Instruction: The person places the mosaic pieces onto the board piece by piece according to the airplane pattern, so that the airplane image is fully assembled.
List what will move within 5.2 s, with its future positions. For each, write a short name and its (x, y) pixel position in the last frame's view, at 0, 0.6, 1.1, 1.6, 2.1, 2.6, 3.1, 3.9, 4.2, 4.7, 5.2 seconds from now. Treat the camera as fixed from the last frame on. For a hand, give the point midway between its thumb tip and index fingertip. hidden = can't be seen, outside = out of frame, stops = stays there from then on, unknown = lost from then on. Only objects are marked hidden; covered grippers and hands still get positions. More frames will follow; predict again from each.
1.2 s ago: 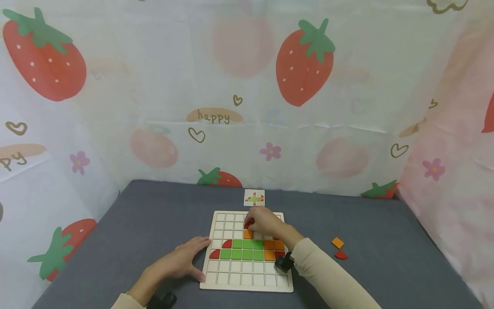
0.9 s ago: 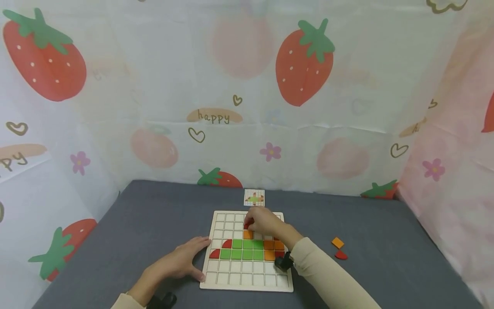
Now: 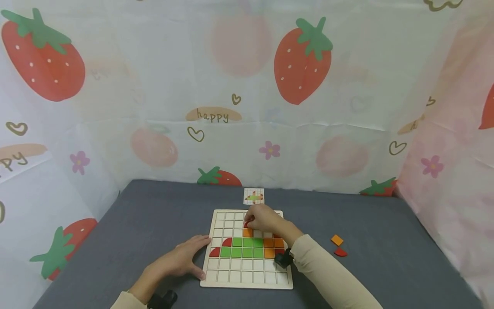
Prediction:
orange square mosaic piece: (337, 240) (337, 240) (337, 240) (337, 240) (337, 237) (336, 237) (335, 237) (320, 240) (315, 243) (302, 244) (287, 245)
right hand: (244, 219) (268, 216) (300, 225) (316, 227) (323, 234) (325, 234) (323, 234) (309, 237) (304, 237) (293, 238) (279, 240)

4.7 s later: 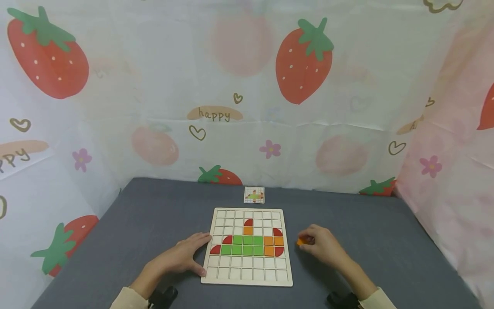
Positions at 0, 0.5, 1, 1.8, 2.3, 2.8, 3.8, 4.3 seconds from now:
orange square mosaic piece: (302, 242) (287, 243) (275, 245) (254, 250) (248, 259) stops
right hand: (293, 236) (279, 238) (267, 239) (247, 246) (241, 255) (242, 255) (269, 246) (304, 239)

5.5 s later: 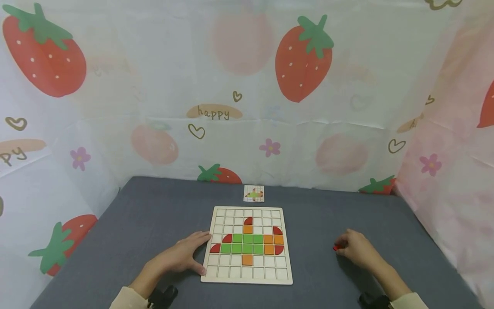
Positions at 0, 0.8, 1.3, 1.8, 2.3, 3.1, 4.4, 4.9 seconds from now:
red quarter-circle mosaic piece: (337, 247) (338, 248) (337, 248) (337, 244) (328, 236) (307, 233) (267, 250) (252, 260)
right hand: (327, 244) (326, 245) (326, 245) (325, 242) (316, 234) (297, 230) (260, 245) (247, 257)

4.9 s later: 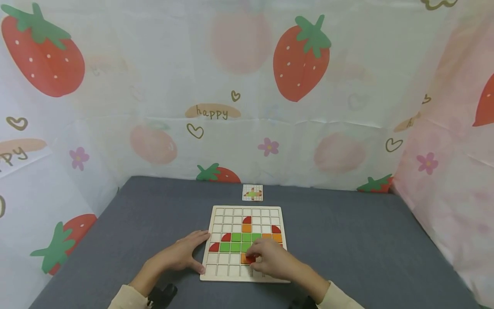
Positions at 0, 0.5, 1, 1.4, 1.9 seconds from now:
red quarter-circle mosaic piece: (251, 258) (246, 266) (246, 268) (246, 268) hidden

